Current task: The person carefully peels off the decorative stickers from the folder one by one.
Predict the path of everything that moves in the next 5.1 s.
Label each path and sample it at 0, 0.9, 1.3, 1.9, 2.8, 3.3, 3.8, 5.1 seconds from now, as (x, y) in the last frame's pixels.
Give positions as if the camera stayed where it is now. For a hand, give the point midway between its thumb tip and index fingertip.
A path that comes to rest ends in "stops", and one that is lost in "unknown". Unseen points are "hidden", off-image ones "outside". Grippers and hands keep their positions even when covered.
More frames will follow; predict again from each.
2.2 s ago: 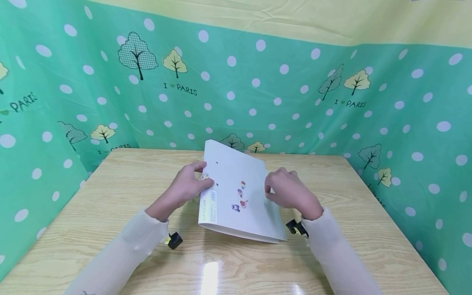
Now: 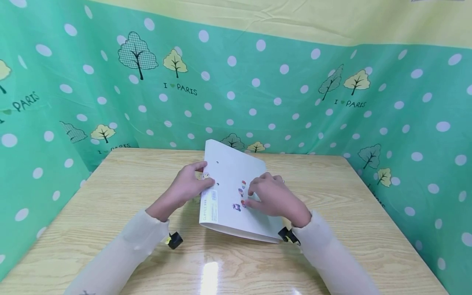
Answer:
right hand: (244, 203) (239, 209) (238, 210) (238, 211) (240, 208) (240, 206) (244, 206) (280, 195)

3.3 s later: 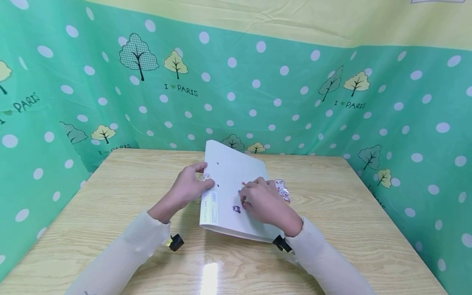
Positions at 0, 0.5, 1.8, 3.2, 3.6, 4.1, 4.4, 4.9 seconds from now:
right hand: (240, 207) (244, 206) (280, 196) (258, 184) (244, 185) (240, 189) stops

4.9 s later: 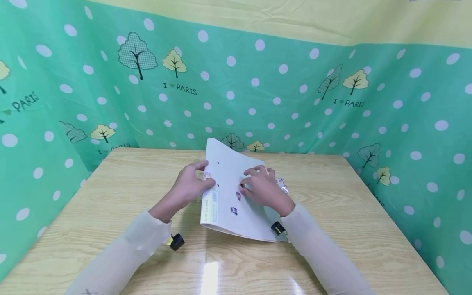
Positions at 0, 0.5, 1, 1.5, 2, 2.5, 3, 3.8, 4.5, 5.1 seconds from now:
small orange and blue sticker: (242, 185) (241, 187) hidden hidden hidden (244, 183) (249, 179) hidden hidden hidden
right hand: (237, 190) (236, 191) (237, 193) (239, 189) (240, 187) (246, 184) (254, 180) (286, 180) (284, 191) (260, 183)

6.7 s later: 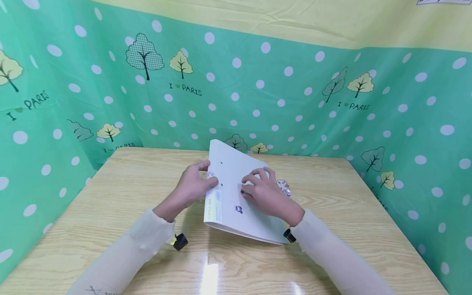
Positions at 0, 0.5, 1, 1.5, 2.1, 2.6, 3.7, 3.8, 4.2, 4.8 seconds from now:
small pink oval sticker: (243, 192) (244, 191) (251, 184) (273, 172) hidden hidden hidden hidden hidden hidden
right hand: (240, 196) (242, 194) (251, 185) (273, 174) (286, 184) (284, 188) (244, 204) (242, 207) (240, 213) (239, 213)

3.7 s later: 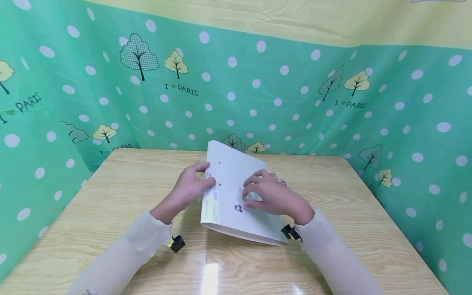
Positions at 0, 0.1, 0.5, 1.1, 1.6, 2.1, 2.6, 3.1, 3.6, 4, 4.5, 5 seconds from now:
purple cartoon sticker: (238, 208) (238, 208) (238, 208) (237, 208) (237, 208) (236, 207) (238, 205) (248, 198) (262, 184) (279, 177) (288, 183) (285, 185)
right hand: (241, 205) (239, 208) (236, 213) (236, 213) (235, 211) (236, 211) (238, 208) (247, 199) (263, 186) (278, 178) (287, 183) (283, 187)

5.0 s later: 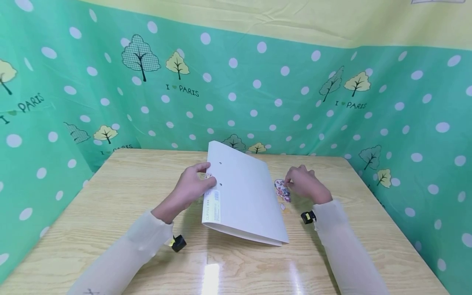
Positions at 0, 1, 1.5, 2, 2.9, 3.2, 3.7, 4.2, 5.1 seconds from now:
left hand: (208, 172) (207, 172) (207, 171) (207, 170) (218, 172) (216, 170) stops
right hand: (284, 187) (270, 180) (255, 186) (250, 190) (249, 190) (248, 187) (241, 173) (222, 162) (212, 165)

